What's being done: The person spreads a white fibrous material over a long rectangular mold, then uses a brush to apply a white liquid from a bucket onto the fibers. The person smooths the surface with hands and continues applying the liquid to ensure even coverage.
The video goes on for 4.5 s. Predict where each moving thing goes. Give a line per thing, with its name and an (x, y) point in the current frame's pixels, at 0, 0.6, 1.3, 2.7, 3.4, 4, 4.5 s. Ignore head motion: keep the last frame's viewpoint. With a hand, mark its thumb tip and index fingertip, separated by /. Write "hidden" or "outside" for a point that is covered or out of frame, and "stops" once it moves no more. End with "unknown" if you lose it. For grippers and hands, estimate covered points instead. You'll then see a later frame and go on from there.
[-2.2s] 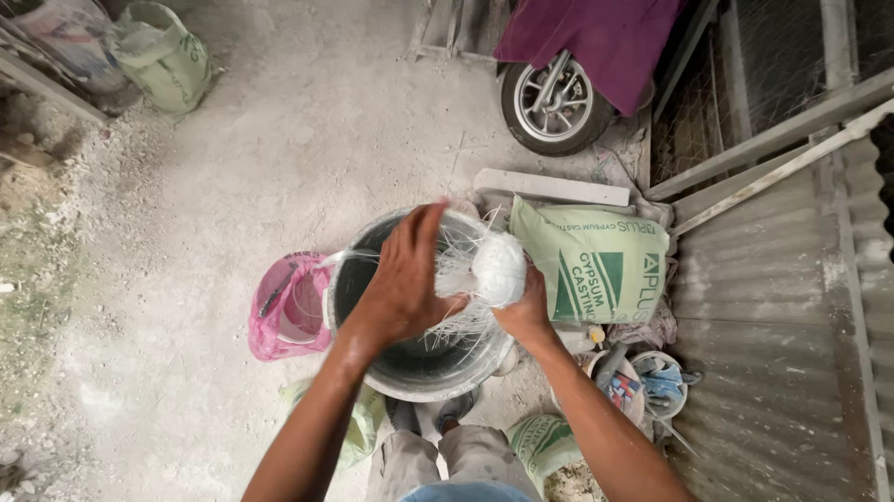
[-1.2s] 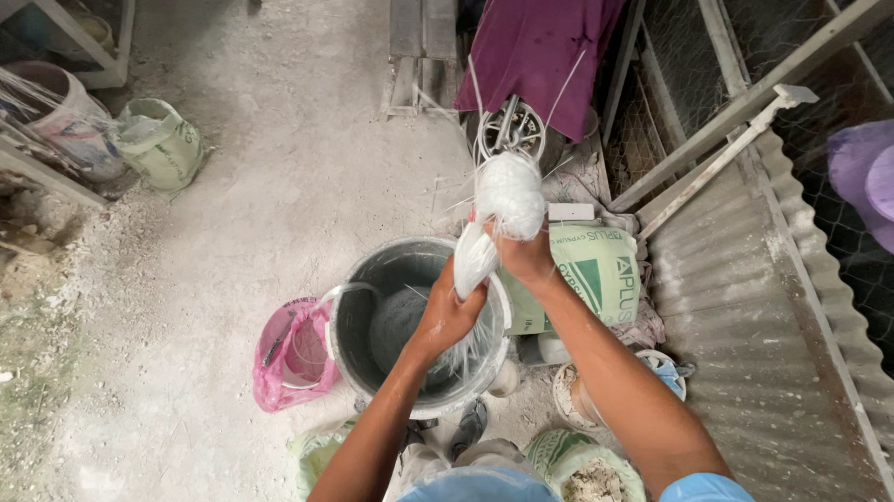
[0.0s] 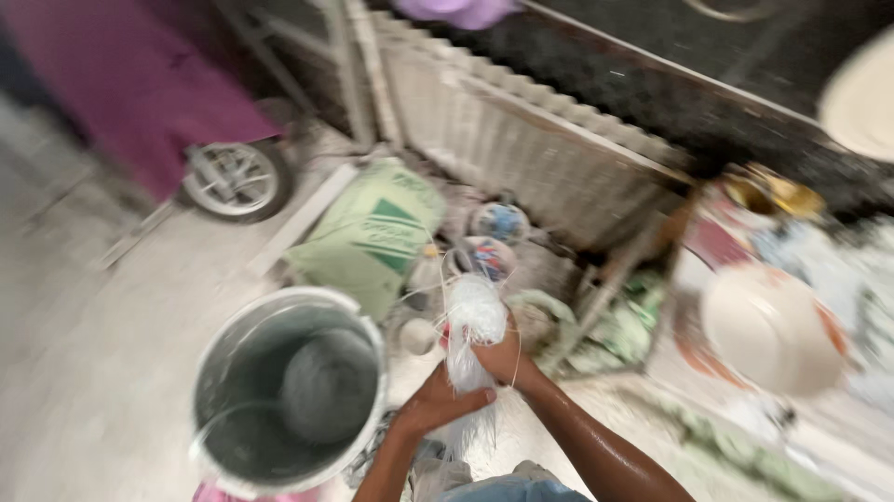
bundle of white fiberglass strands: (472, 323) outside outside outside outside outside outside
left hand: (487, 385)/(469, 340) outside/(657, 494) (749, 367)/(744, 365) outside (763, 438)/(751, 420) outside outside
right hand: (457, 329)/(453, 313) outside outside outside outside outside outside

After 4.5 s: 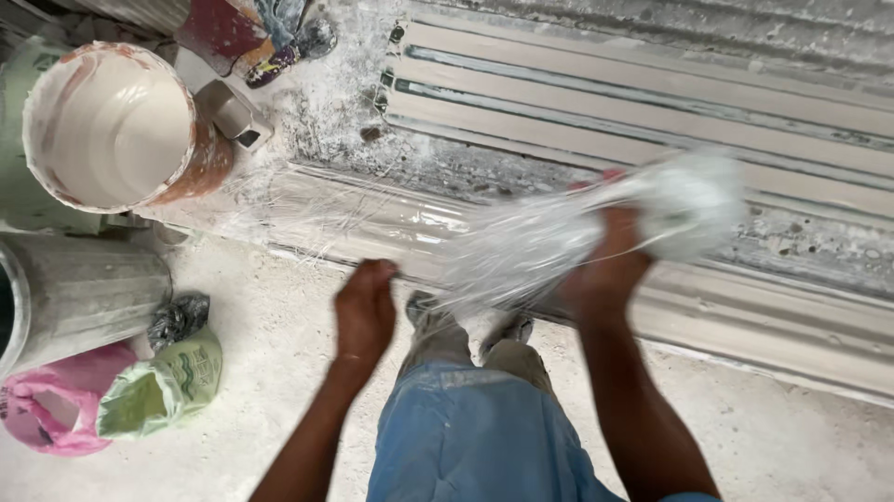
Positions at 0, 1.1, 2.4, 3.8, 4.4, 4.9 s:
bundle of white fiberglass strands: (615, 216) (600, 258) (814, 272) outside outside outside
left hand: (388, 268)/(397, 265) (463, 299)/(465, 299) (503, 317)/(514, 312) (522, 309)/(498, 288) (565, 313)/(540, 286) (605, 328)/(616, 309)
right hand: (610, 200)/(629, 181) (696, 244)/(690, 217) (839, 264)/(823, 234) outside outside outside

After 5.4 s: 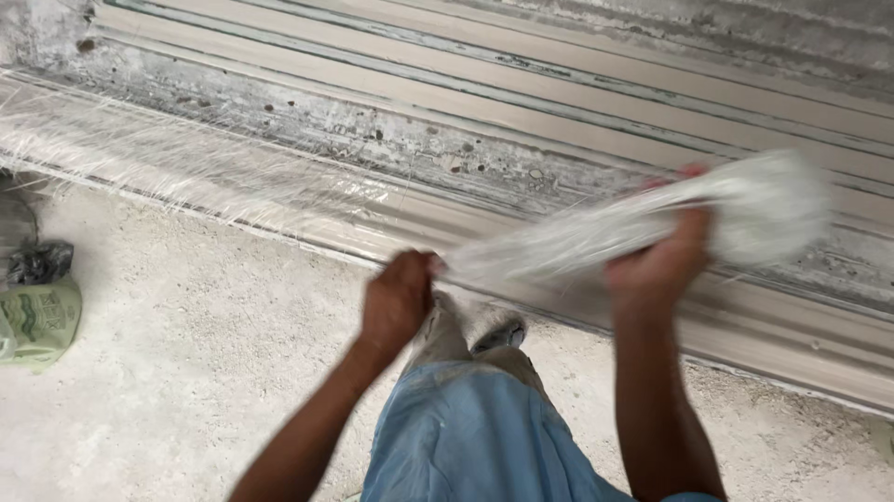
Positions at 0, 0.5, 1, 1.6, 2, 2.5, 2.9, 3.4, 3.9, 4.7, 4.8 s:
bundle of white fiberglass strands: (684, 212) (636, 254) (622, 272) (707, 293) outside outside outside (877, 311) (860, 327) outside outside
left hand: (420, 266)/(432, 262) (507, 302)/(511, 295) (510, 318)/(518, 303) (572, 327)/(580, 319) (518, 274)/(500, 245) (491, 279)/(469, 257) (604, 319)/(604, 316) (668, 342)/(666, 338) (713, 368)/(712, 358) (783, 372)/(786, 370) (714, 334)/(705, 336)
right hand: (690, 195)/(687, 183) (693, 232)/(682, 219) (644, 268)/(646, 251) (708, 285)/(714, 268) outside outside outside outside/(890, 287) outside outside outside

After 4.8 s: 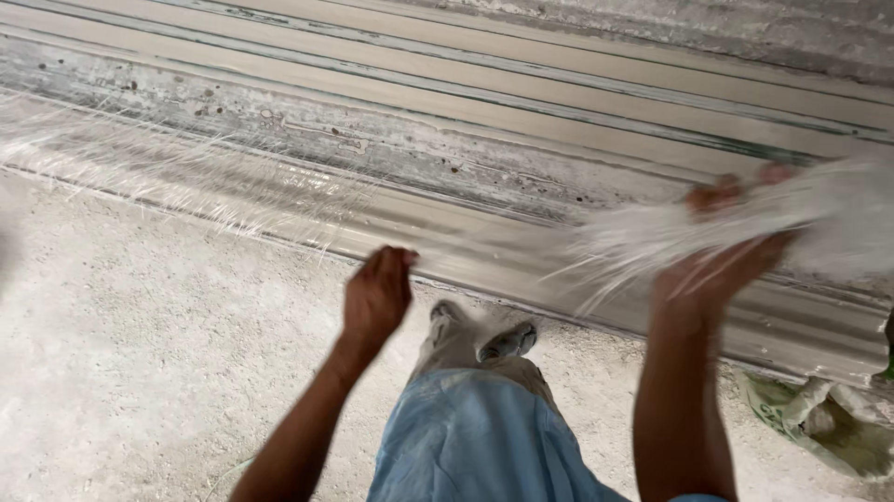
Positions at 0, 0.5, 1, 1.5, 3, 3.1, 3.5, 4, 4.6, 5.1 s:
bundle of white fiberglass strands: (761, 216) (673, 254) (625, 276) (876, 298) (847, 290) (724, 293) outside outside outside outside
left hand: (404, 256)/(408, 261) (486, 290)/(494, 298) (523, 320)/(528, 317) (446, 252)/(433, 264) (494, 284)/(471, 264) (579, 327)/(579, 304) (469, 286)/(440, 280) (556, 303)/(552, 305) (567, 310)/(563, 313) (633, 363)/(637, 363)
right hand: (813, 186)/(770, 168) (768, 226)/(726, 211) (663, 267)/(652, 238) outside (843, 284)/(806, 248) (771, 290)/(735, 263) outside outside outside outside

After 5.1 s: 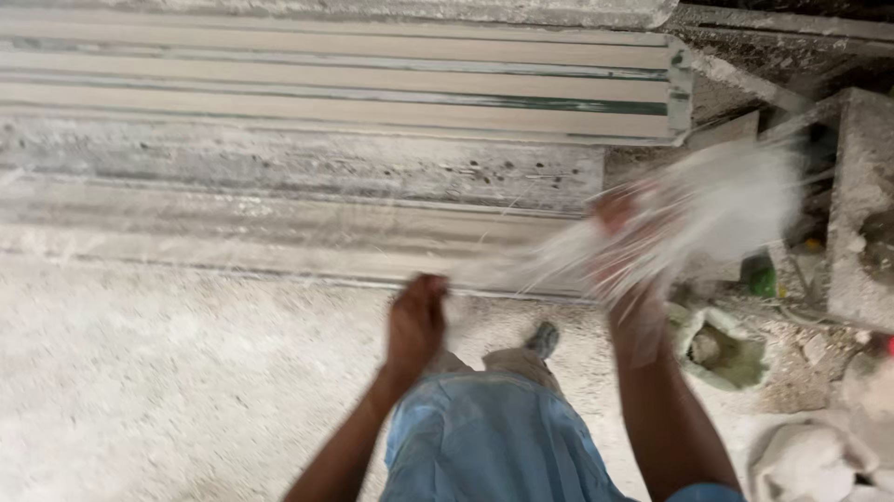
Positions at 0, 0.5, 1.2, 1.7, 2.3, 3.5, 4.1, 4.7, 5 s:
bundle of white fiberglass strands: (684, 216) (650, 228) (748, 226) (687, 251) (725, 260) (810, 279) outside outside (876, 292)
left hand: (438, 285)/(445, 286) (541, 301)/(551, 295) (534, 291)/(541, 296) (584, 302)/(584, 303) (603, 293)/(604, 296) (660, 297)/(650, 280) (598, 257)/(582, 261) (583, 247)/(567, 250) (632, 246)/(616, 215)
right hand: (720, 203)/(695, 181) (732, 196)/(702, 175) (786, 207)/(757, 179) (757, 246)/(729, 213) (768, 268)/(740, 226) (818, 290)/(803, 266) outside outside (879, 289)/(854, 267)

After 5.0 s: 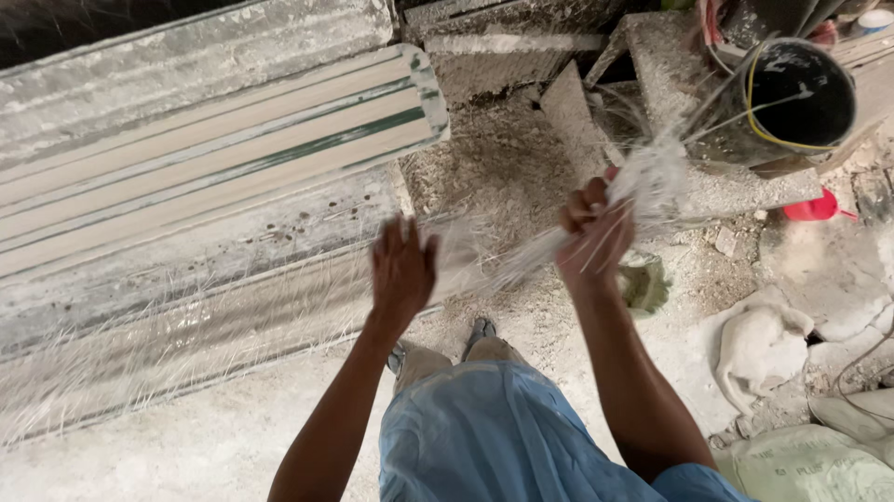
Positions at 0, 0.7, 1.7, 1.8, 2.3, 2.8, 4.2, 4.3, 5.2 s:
bundle of white fiberglass strands: (631, 188) (765, 198) (774, 179) (769, 177) (656, 147) (638, 71) outside outside outside
left hand: (437, 235)/(415, 211) (421, 279)/(410, 284) (425, 291)/(416, 295) (426, 291)/(416, 295) (421, 303)/(405, 269) (401, 306)/(401, 307) outside outside outside
right hand: (632, 185)/(607, 174) (797, 190)/(775, 167) (780, 171)/(779, 138) (774, 170)/(771, 137) (651, 147)/(621, 135) (618, 85)/(610, 55) outside outside outside

